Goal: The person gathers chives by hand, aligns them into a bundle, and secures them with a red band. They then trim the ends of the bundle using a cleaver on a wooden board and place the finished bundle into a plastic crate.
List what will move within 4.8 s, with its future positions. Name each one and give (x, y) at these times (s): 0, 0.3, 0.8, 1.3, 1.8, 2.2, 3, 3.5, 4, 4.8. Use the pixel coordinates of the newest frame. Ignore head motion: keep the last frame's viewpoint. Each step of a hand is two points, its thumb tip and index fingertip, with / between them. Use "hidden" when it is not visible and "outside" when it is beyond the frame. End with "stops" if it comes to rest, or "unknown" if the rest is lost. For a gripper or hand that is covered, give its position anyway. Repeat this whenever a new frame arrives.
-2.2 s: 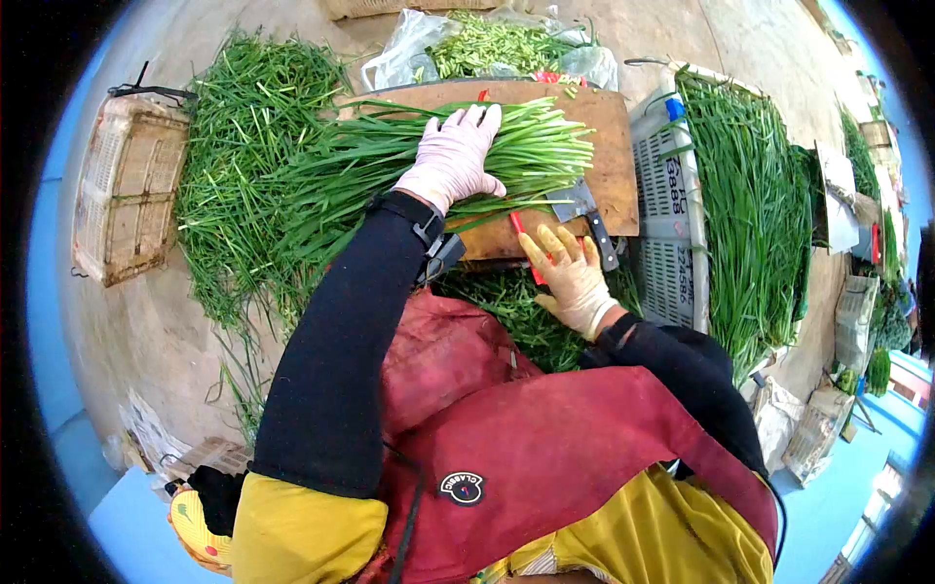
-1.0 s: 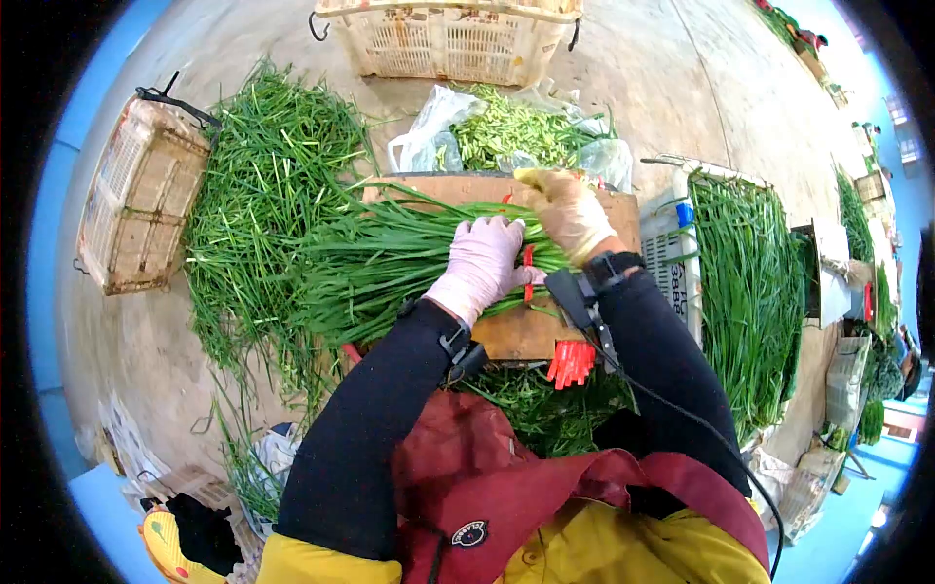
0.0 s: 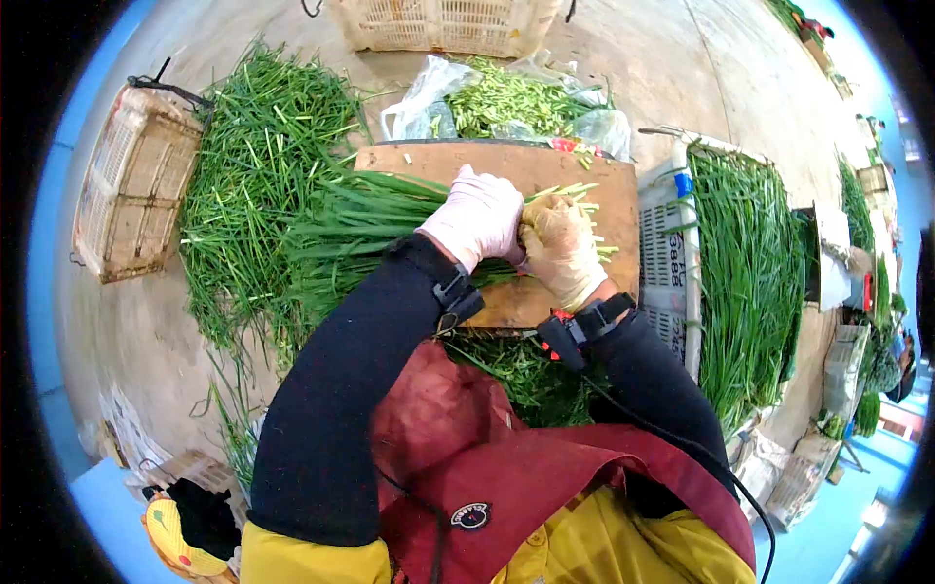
bundle of green chives: (431, 231) (449, 246) (445, 241) (437, 245) (435, 232) (434, 240) (448, 227) (451, 226) (440, 240) (431, 244)
red band: (522, 248) (525, 255) (519, 248) (514, 239) (494, 233) (501, 243) (502, 222) (497, 224) (499, 246) (501, 247)
cleaver with black handle: (588, 293) (588, 293) (588, 293) (588, 293) (588, 293) (588, 293) (592, 243) (608, 231) (592, 234) hidden
left hand: (514, 258)/(503, 216) (526, 271)/(518, 219) (517, 266)/(513, 215) (519, 261)/(513, 229) (490, 250)/(498, 165) (502, 251)/(486, 204) (519, 257)/(496, 165) (516, 266)/(493, 169) (509, 275)/(495, 176) (507, 273)/(491, 176)
right hand: (524, 229)/(523, 220) (539, 242)/(533, 229) (523, 261)/(520, 240) (516, 242)/(514, 228) (496, 238)/(492, 227) (531, 268)/(529, 242) (608, 283)/(612, 253) (606, 264)/(613, 234) (601, 278)/(608, 256) (538, 184)/(549, 187)

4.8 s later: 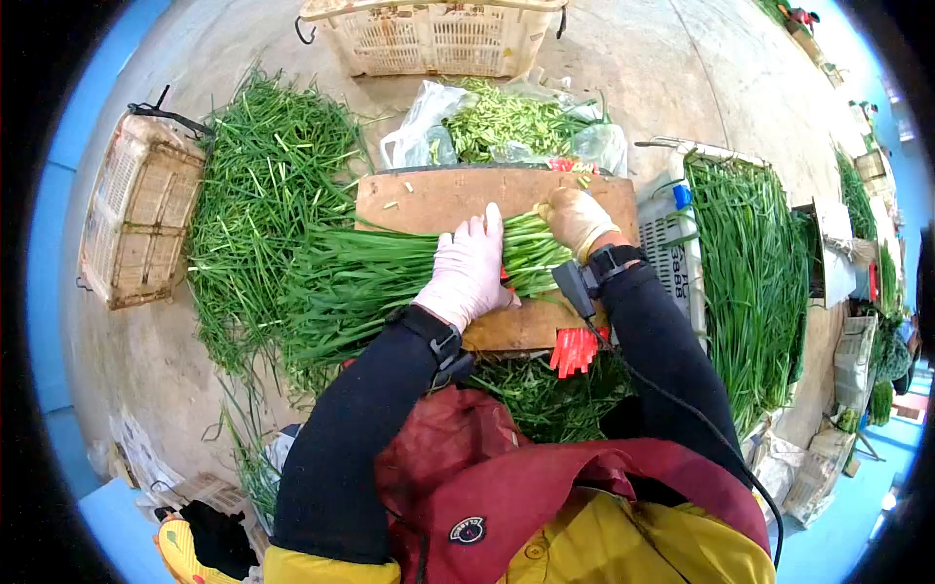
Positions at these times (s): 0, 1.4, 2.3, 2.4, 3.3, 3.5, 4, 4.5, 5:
right hand: (538, 207)/(549, 209) (534, 248)/(526, 245) (562, 264)/(568, 265) (606, 259)/(605, 263) (576, 251)/(580, 243) (591, 336)/(605, 321) (505, 285)/(504, 272) (556, 254)/(550, 239) (558, 257)/(559, 251)

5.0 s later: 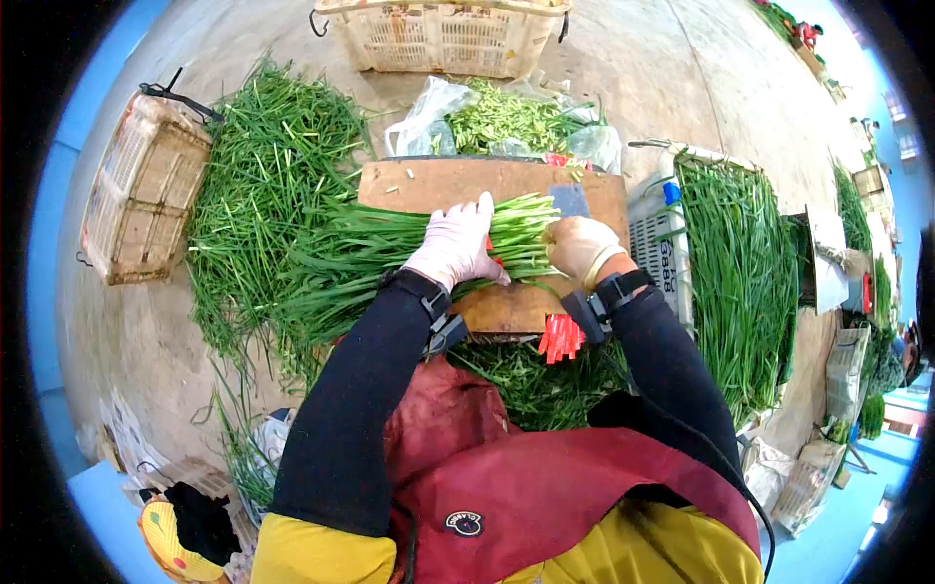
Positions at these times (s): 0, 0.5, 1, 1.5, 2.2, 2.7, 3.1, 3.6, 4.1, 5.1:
red band: (492, 248) (492, 243) (482, 237) (480, 238) (487, 238) (489, 240) (492, 239) (492, 233) (493, 235) (493, 227)
left hand: (501, 278)/(485, 193) (496, 272)/(483, 189) (482, 251)/(474, 175) (487, 251)/(481, 190) (504, 259)/(483, 212) (496, 254)/(485, 218) (497, 244)/(493, 217) (491, 240)/(486, 223) (495, 243)/(491, 229) (490, 202)/(491, 204)
right hand: (548, 241)/(550, 237) (510, 260)/(501, 236) (489, 252)/(481, 230) (484, 242)/(483, 236) (491, 227)/(492, 221) (490, 237)/(491, 237) (500, 236)/(491, 231) stops

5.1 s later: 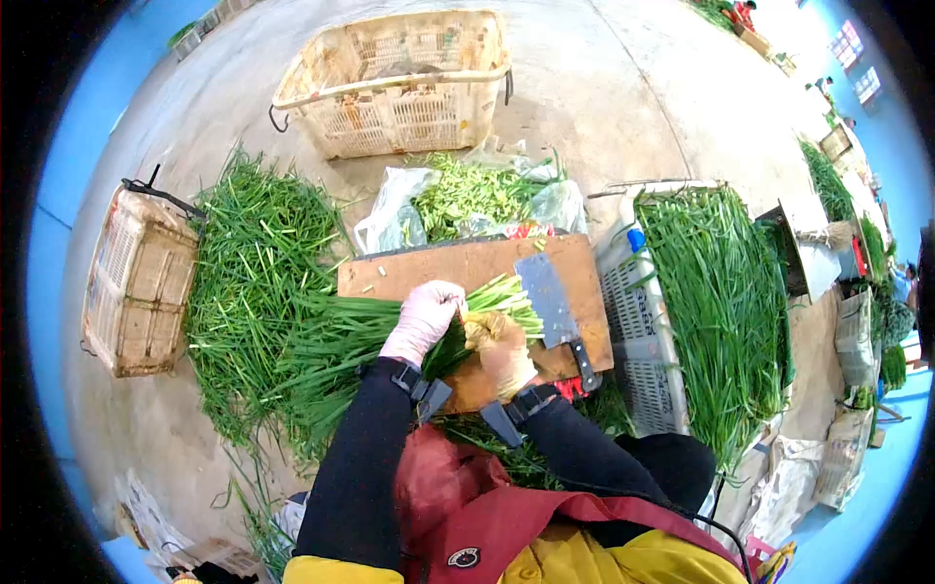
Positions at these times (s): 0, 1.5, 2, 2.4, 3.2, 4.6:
red band: (463, 315) (471, 336) (468, 319) hidden hidden (480, 342)
left hand: (458, 291)/(460, 291) (464, 301)/(464, 311) (464, 293)/(463, 303) (478, 292)/(474, 290) (457, 326)/(476, 311) (476, 337)/(477, 327)
right hand: (467, 321)/(465, 316) (468, 332)/(470, 325) (474, 331)/(472, 320) (470, 335)/(470, 328) (479, 334)/(478, 324) (664, 552)/(540, 567)

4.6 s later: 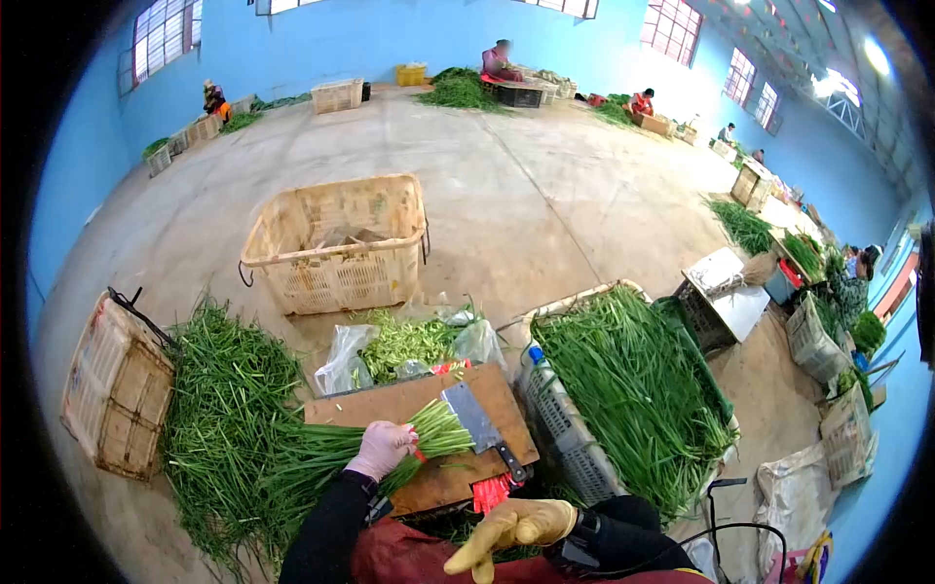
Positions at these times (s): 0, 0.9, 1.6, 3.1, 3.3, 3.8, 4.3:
red band: (418, 450) (417, 447) (417, 449) (417, 447) (416, 445) (408, 422) (402, 449)
left hand: (414, 446)/(414, 439) (413, 445)/(412, 439) (415, 450)/(414, 444) (412, 445)/(408, 440) (410, 443)/(406, 438) (408, 411)/(404, 416) (408, 449)/(408, 437)
right hand: (527, 527)/(454, 559) (476, 560)/outside (491, 573)/outside (405, 420)/(417, 415) (401, 416)/(414, 414) (410, 436)/(409, 434) (408, 426)/(409, 418)

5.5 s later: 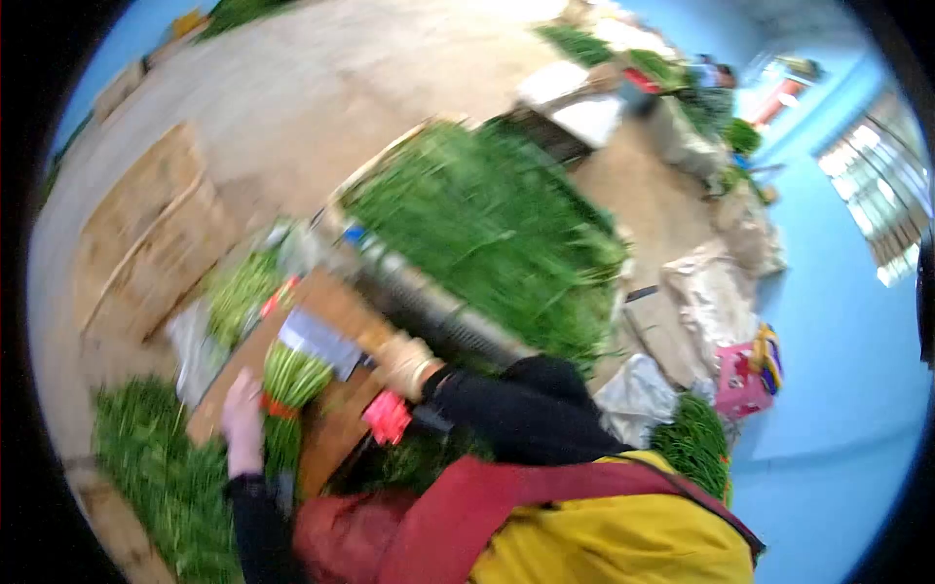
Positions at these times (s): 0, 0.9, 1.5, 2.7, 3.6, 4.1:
bundle of green chives: (282, 438) (259, 434) (263, 433) (261, 430) (237, 464) (230, 482)
red band: (280, 409) hidden hidden hidden (235, 432) (219, 448)
cleaver with black handle: (327, 346) (322, 337) (320, 368) (293, 354) (350, 380) (286, 329)
left hand: (255, 388)/(248, 372) (317, 404)/(267, 352) (317, 394)/(281, 367) (306, 388)/(281, 368) (237, 466)/(225, 433) (202, 473)/(211, 451)
right hand: (382, 365)/(372, 339) (361, 369)/(346, 339) (361, 395)/(355, 379) (325, 381)/(330, 375) (366, 338)/(360, 329) (310, 341)/(303, 324)

